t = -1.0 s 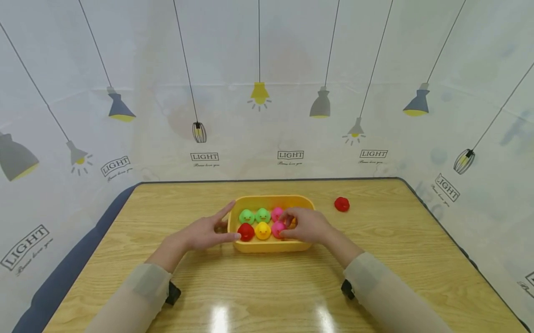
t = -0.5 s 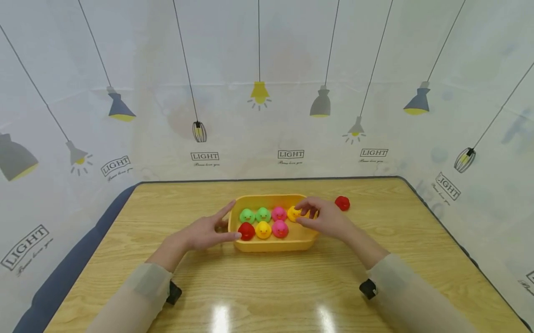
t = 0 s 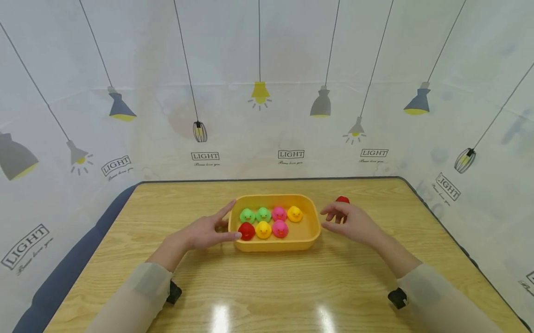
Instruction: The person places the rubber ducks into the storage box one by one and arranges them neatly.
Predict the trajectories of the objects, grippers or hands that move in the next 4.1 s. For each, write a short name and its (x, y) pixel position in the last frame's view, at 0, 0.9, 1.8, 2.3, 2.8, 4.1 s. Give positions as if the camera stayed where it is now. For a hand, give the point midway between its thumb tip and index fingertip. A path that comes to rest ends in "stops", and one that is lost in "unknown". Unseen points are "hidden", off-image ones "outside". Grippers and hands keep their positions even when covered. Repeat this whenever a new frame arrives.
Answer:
red rubber duck: (342, 201) (342, 201) (342, 201) (341, 203) (334, 202) (301, 221)
right hand: (320, 218) (345, 219) (343, 199) (338, 200) (333, 202) (301, 220)

